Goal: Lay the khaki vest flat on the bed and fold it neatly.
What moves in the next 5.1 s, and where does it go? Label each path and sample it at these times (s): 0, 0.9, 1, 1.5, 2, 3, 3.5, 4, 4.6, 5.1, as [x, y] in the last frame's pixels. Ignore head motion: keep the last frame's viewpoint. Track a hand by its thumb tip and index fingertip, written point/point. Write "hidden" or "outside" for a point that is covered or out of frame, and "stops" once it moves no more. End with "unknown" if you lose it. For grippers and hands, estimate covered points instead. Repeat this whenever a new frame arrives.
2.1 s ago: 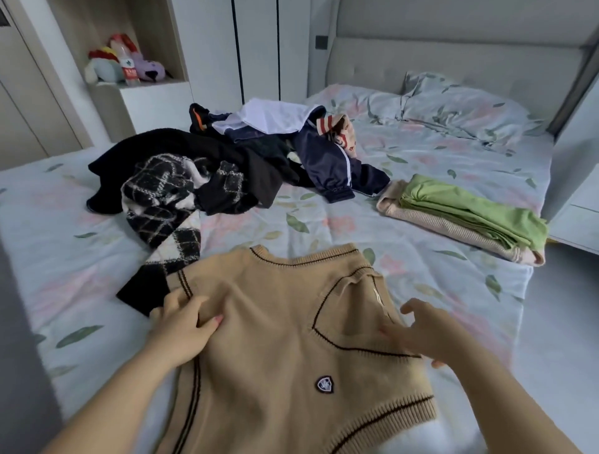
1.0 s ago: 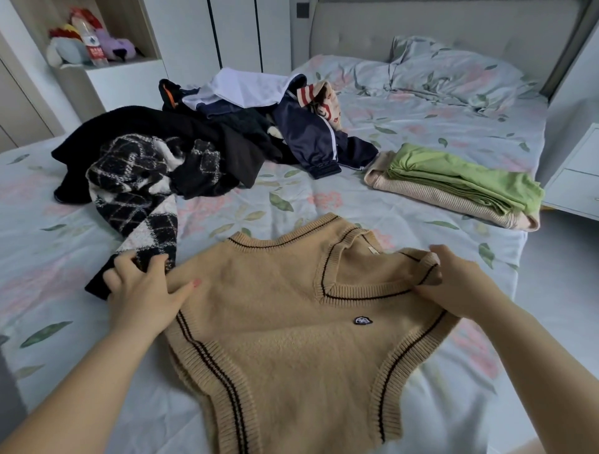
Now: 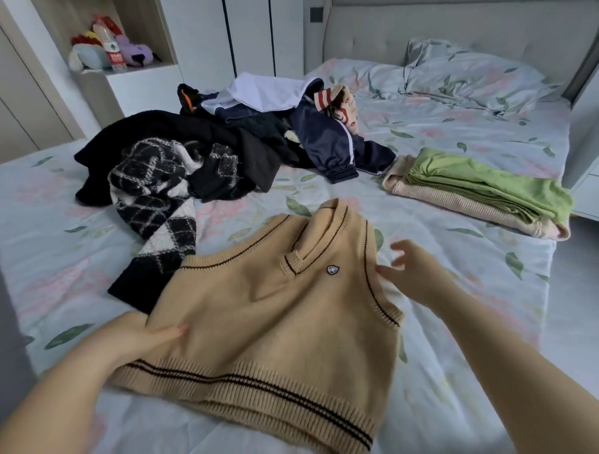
khaki knit vest: [281, 323] [322, 332] [323, 331] [340, 343] [336, 343] [329, 339] [327, 334] [332, 342] [335, 362] [335, 367]
left hand: [196, 325]/[170, 343] [221, 331]/[200, 342] [218, 298]/[196, 316] [232, 314]/[203, 316] [260, 270]/[251, 240] [225, 344]/[230, 295] [220, 353]/[174, 294] outside/[226, 403] outside [180, 430]/[173, 378]
right hand: [372, 265]/[387, 252] [430, 316]/[444, 285] [430, 317]/[443, 278] [466, 346]/[456, 304] [395, 260]/[403, 246] [418, 314]/[412, 264] [451, 348]/[453, 289] outside/[452, 372] outside [484, 376]/[485, 378]

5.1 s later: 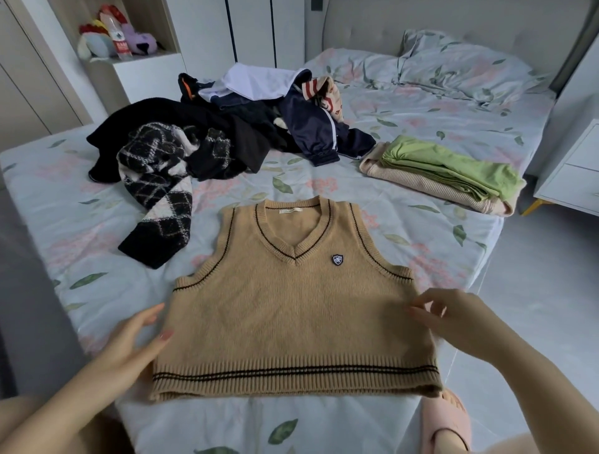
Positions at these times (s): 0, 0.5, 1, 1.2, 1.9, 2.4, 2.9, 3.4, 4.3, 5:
khaki knit vest: [295, 304] [296, 306] [296, 307] [296, 306] [297, 309] [281, 309] [286, 304] [340, 288] [357, 303] [365, 304]
left hand: [172, 335]/[169, 307] [208, 294]/[185, 255] [193, 286]/[184, 264] [195, 280]/[186, 262] [208, 291]/[193, 301] [202, 292]/[208, 291] [220, 256]/[225, 254] [412, 280]/[415, 275] [326, 292]/[326, 269] [338, 354]/[326, 295]
right hand: [406, 309]/[408, 312] [397, 289]/[386, 261] [396, 270]/[405, 249] [399, 268]/[402, 247] [384, 260]/[390, 245] [291, 262]/[298, 238] [302, 267]/[302, 251] [387, 253]/[379, 270] [407, 309]/[418, 290] [417, 370]/[400, 289]

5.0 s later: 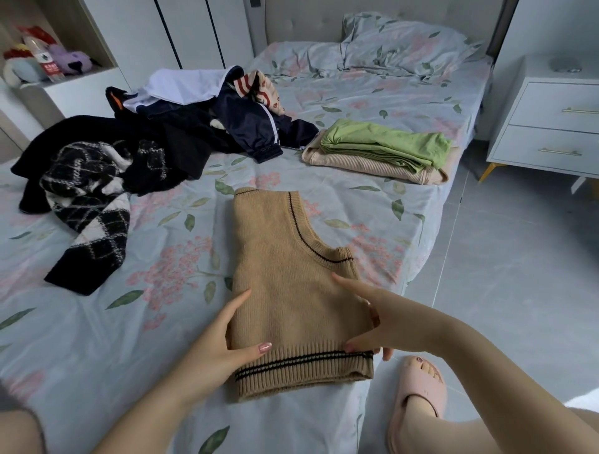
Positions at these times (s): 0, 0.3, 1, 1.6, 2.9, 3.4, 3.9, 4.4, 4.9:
khaki knit vest: [295, 295] [295, 295] [293, 299] [293, 292] [253, 225] [240, 249] [234, 252] [258, 291] [255, 287]
left hand: [269, 350]/[257, 292] [268, 356]/[262, 301] [247, 229]/[252, 219] [257, 214]/[232, 193] [202, 215]/[190, 172] [194, 252]/[176, 204] [172, 216]/[177, 205] [215, 260]/[215, 267] [196, 273]/[203, 260]
right hand: [347, 352]/[328, 273] [345, 352]/[328, 305] [336, 277]/[324, 264] [331, 252]/[324, 224] [311, 224]/[294, 180] [291, 231]/[270, 179] [292, 208]/[285, 197] [276, 236]/[288, 250] [284, 257]/[282, 263]

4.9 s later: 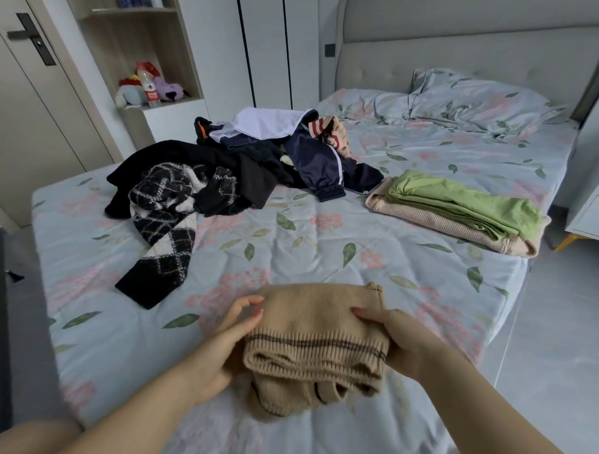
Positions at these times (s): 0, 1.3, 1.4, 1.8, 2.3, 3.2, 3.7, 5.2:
khaki knit vest: [316, 342] [303, 343] [303, 345] [306, 349] [309, 336] [305, 325] [311, 329] [305, 339]
left hand: [262, 315]/[268, 301] [254, 340]/[261, 345] [254, 358]/[259, 363] [270, 388]/[252, 406] [325, 429]/[309, 372] [346, 367]/[350, 357] [334, 383]/[325, 381] [272, 340]/[287, 361]
right hand: [350, 314]/[344, 318] [338, 345]/[334, 357] [332, 368]/[330, 372] [334, 376]/[342, 362] [340, 308]/[327, 315] [347, 287]/[334, 297] [350, 330]/[347, 329] [327, 330]/[340, 325]

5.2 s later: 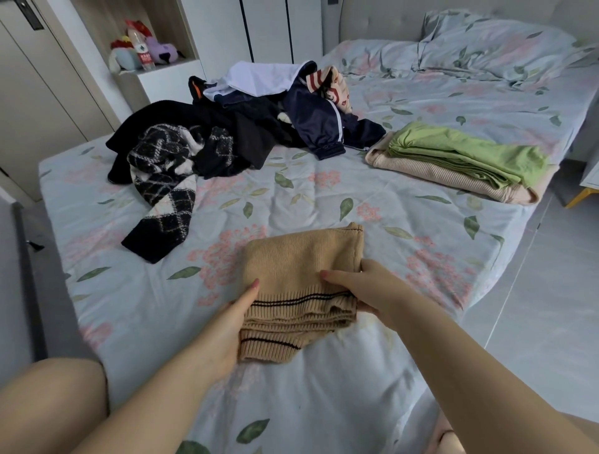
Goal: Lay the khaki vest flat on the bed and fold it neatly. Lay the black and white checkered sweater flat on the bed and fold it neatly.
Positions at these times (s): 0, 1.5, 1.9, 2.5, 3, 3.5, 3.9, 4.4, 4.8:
khaki knit vest: [299, 286] [444, 208] [434, 207] stops
black and white checkered sweater: [167, 168] [167, 168] [167, 168] [167, 168] [159, 169] [169, 169] [177, 177] [181, 196] [207, 207]
left hand: [265, 283]/[282, 303] [417, 191]/[400, 186] [351, 190]/[342, 199] [185, 215]/[179, 227] [185, 225]/[156, 227] [251, 251]/[244, 256] [238, 245]/[243, 275] [192, 198]/[187, 209] [222, 217]/[227, 211]
right hand: [318, 273]/[332, 271] [468, 214]/[477, 214] [486, 195]/[496, 187] [278, 240]/[290, 248] [271, 252]/[283, 262] [269, 221]/[273, 250] [242, 232]/[234, 240] [203, 285]/[235, 290] [255, 215]/[253, 248]

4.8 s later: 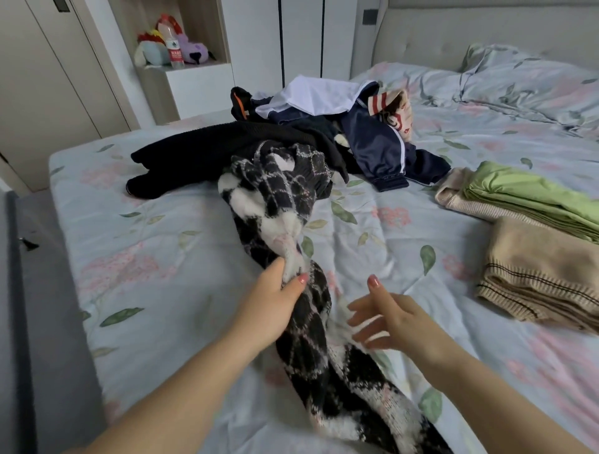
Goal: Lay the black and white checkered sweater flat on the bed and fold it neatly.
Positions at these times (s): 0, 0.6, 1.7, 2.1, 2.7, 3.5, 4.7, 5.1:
black and white checkered sweater: [285, 253] [326, 267] [354, 286] [355, 299] [340, 277] [341, 283] [277, 332] [254, 344]
black zip-up top: [206, 150] [206, 150] [206, 150] [206, 150] [237, 189] [186, 182] stops
left hand: [309, 271]/[316, 263] [347, 289]/[335, 316] [405, 352]/[401, 299] [279, 238]/[278, 267] [280, 115]/[261, 142] [340, 271]/[312, 269] [240, 265]/[245, 284] [232, 351]/[244, 339]
right hand: [368, 280]/[345, 314] [363, 271]/[352, 253] [413, 247]/[382, 257] [370, 286]/[389, 261] [393, 287]/[394, 264] [398, 348]/[400, 303] [336, 307]/[303, 320] [250, 426]/[240, 403]

